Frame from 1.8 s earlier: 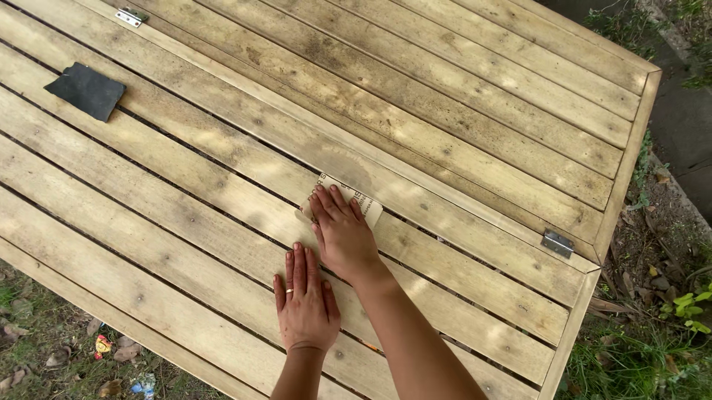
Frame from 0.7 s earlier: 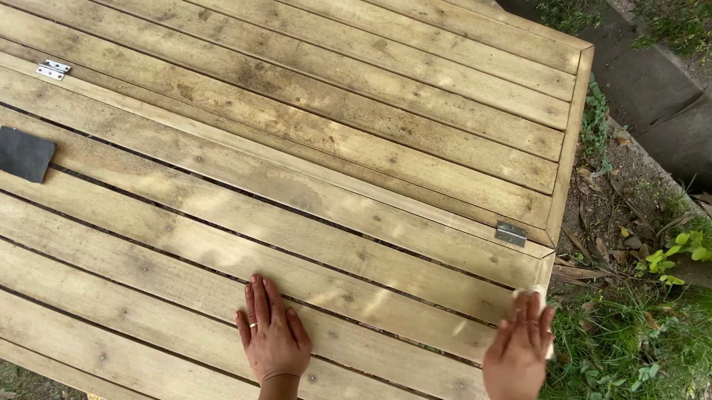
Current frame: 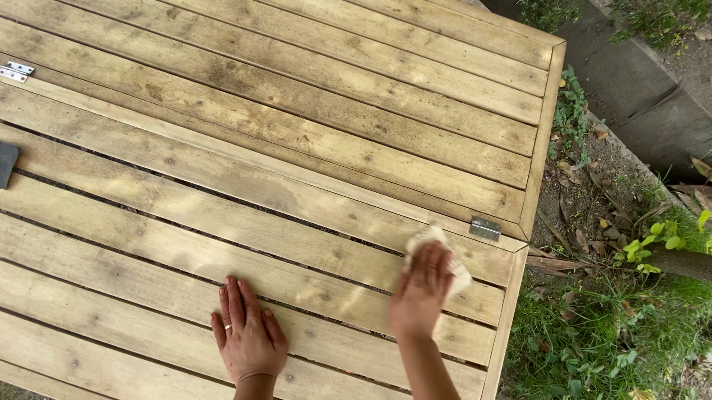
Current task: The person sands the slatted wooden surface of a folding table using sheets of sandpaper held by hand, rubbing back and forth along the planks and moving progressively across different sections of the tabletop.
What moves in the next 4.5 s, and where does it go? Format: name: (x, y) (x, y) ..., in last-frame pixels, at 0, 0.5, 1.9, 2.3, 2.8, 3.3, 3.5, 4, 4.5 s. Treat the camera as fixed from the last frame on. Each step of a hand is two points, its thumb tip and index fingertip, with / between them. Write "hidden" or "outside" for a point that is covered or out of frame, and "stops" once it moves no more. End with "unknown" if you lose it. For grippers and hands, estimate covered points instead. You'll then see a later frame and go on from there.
sandpaper sheet with printed beige back and red grit: (437, 262) (532, 282) (364, 259) (433, 291) (193, 247) (245, 339) (73, 296) (53, 277) (67, 279)
left hand: (265, 310)/(240, 280) (270, 308)/(244, 278) (278, 306)/(251, 275) (280, 299)/(253, 270) (213, 310)/(183, 285) outside (13, 389)/outside (89, 367)/(61, 349) (20, 358)/outside
right hand: (415, 263)/(428, 240) (512, 277)/(528, 258) (341, 280)/(341, 252) (411, 313)/(401, 276) (186, 275)/(160, 253) (227, 377)/(212, 339) (39, 338)/(25, 292) (20, 312)/(20, 259) (35, 312)/(41, 264)

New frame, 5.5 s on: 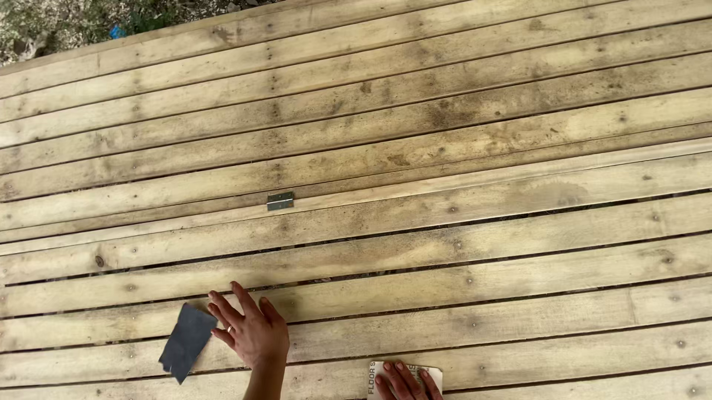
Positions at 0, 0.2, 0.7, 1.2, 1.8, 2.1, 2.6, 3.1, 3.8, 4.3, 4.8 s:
sandpaper sheet with printed beige back and red grit: (405, 382) (406, 390) outside (396, 393) outside outside outside outside outside outside outside
left hand: (271, 297)/(244, 275) (347, 304)/(344, 269) (383, 382)/(394, 358) (356, 347)/(381, 323) (360, 346)/(390, 323) (358, 351)/(390, 327) (356, 360)/(387, 336) (354, 357)/(384, 334) (359, 357)/(392, 333) (368, 357)/(396, 335) (369, 362)/(398, 339)
right hand: (370, 371)/(364, 337) (378, 374)/(369, 345) outside/(371, 396) outside/(366, 367) outside outside outside (489, 381)/outside outside outside outside

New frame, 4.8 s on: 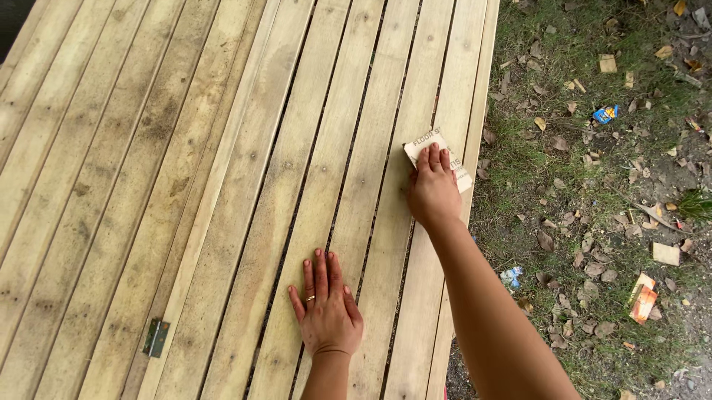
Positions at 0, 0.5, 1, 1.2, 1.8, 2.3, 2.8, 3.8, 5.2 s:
sandpaper sheet with printed beige back and red grit: (437, 163) (441, 285) outside (450, 310) outside (484, 137) (453, 280) (461, 201) (380, 204)
left hand: (344, 285)/(331, 247) (342, 287)/(329, 251) (340, 290)/(329, 253) (340, 291)/(327, 256) (338, 291)/(325, 254) (336, 294)/(321, 259) (335, 302)/(320, 269) (337, 299)/(322, 264) (341, 289)/(327, 254)
right hand: (407, 172)/(422, 144) (423, 302)/(431, 263) (418, 378)/(431, 348) (434, 327)/(442, 294) (424, 370)/(429, 352) (461, 135)/(472, 105) (440, 297)/(442, 259) (441, 210)/(448, 175) (366, 229)/(363, 196)

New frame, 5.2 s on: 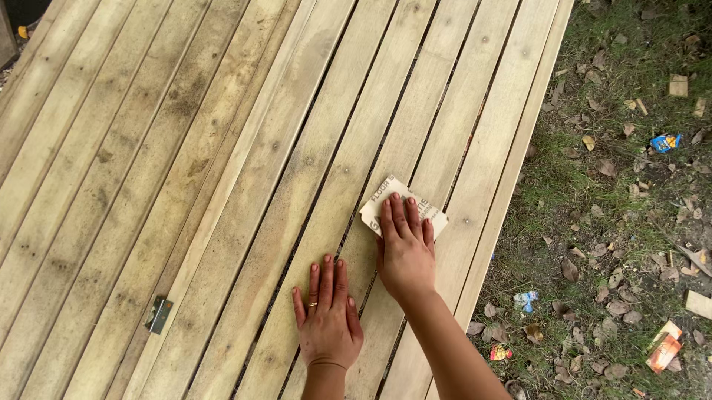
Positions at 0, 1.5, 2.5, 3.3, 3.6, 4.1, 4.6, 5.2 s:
sandpaper sheet with printed beige back and red grit: (403, 213) (364, 323) (349, 257) (336, 326) (370, 279) (360, 280) (384, 175) (367, 240)
left hand: (348, 296)/(340, 258) (284, 317)/(267, 277) (274, 337)/(257, 303) (356, 360)/(339, 308) (390, 309)/(386, 254) (373, 312)/(374, 257) (401, 195)/(405, 151) (380, 262)/(386, 220)
right hand: (384, 237)/(387, 202) (350, 342)/(342, 312) (339, 283)/(328, 250) (441, 294)/(454, 273) (450, 285)/(476, 261) (427, 263)/(449, 235) (429, 267)/(444, 235) (425, 271)/(441, 239)

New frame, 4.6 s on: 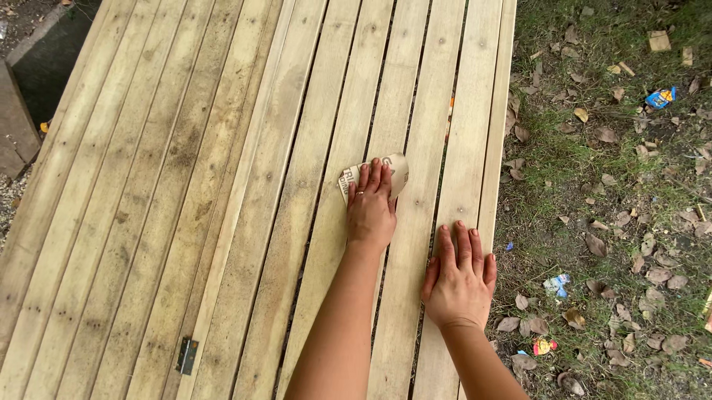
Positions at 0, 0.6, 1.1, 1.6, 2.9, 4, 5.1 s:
sandpaper sheet with printed beige back and red grit: (373, 180) (372, 246) (370, 192) (371, 205) (379, 201) (380, 217) (380, 229)
left hand: (394, 196)/(388, 154) (390, 267)/(386, 224) (374, 185)/(388, 187) (371, 205)/(377, 206) (372, 200)/(366, 174) (367, 220)/(363, 211) (402, 247)/(400, 222)

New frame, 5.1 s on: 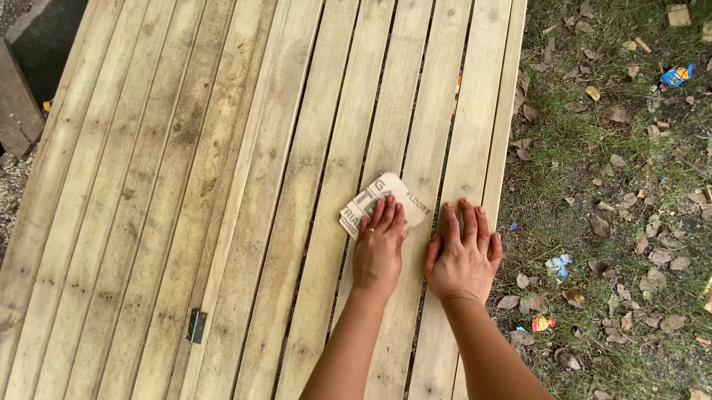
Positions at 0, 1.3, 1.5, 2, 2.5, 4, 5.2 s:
sandpaper sheet with printed beige back and red grit: (384, 208) (384, 213) (347, 366) (374, 167) (338, 303) (329, 287) (323, 307)
left hand: (405, 226)/(404, 201) (399, 240)/(402, 214) (374, 365)/(372, 336) (400, 173)/(393, 143) (364, 318)/(354, 281) (351, 300)/(344, 271) (345, 311)/(342, 282)
right hand: (438, 239)/(449, 203) (451, 237)/(454, 203) (443, 231)/(453, 202) (444, 232)/(456, 203) (410, 244)/(414, 206) (416, 246)/(419, 206) (416, 248)/(418, 208)

